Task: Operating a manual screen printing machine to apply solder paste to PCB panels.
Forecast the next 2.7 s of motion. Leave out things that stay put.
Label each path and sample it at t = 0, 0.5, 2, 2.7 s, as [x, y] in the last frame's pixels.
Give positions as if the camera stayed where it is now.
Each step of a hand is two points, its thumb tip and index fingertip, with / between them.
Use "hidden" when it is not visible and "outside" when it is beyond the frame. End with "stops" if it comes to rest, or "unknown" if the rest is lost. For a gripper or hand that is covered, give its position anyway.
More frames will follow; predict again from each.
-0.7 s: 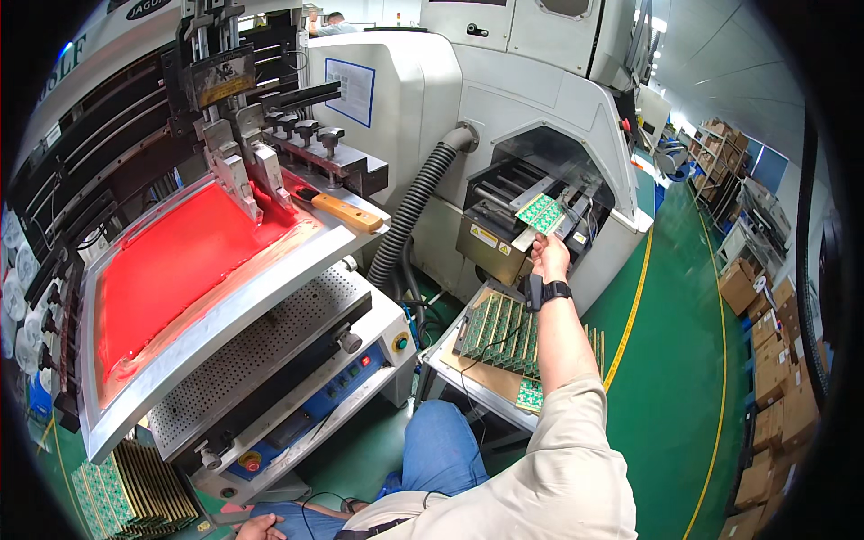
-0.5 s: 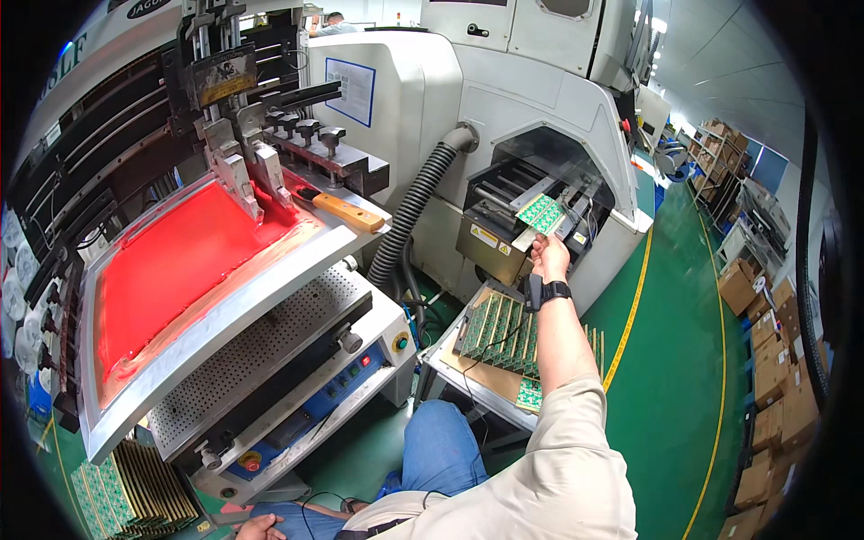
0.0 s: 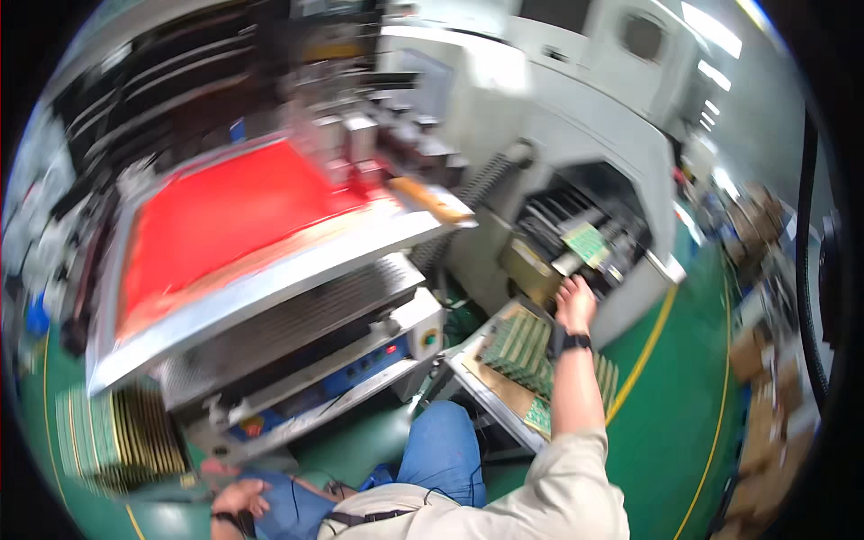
left hand: [257, 485]/[266, 492] [262, 485]/[272, 488] [116, 457]/[96, 450] [111, 438]/[90, 435]
right hand: [577, 276]/[571, 274] [367, 270]/[367, 255] [446, 201]/[431, 197] [452, 282]/[450, 286]

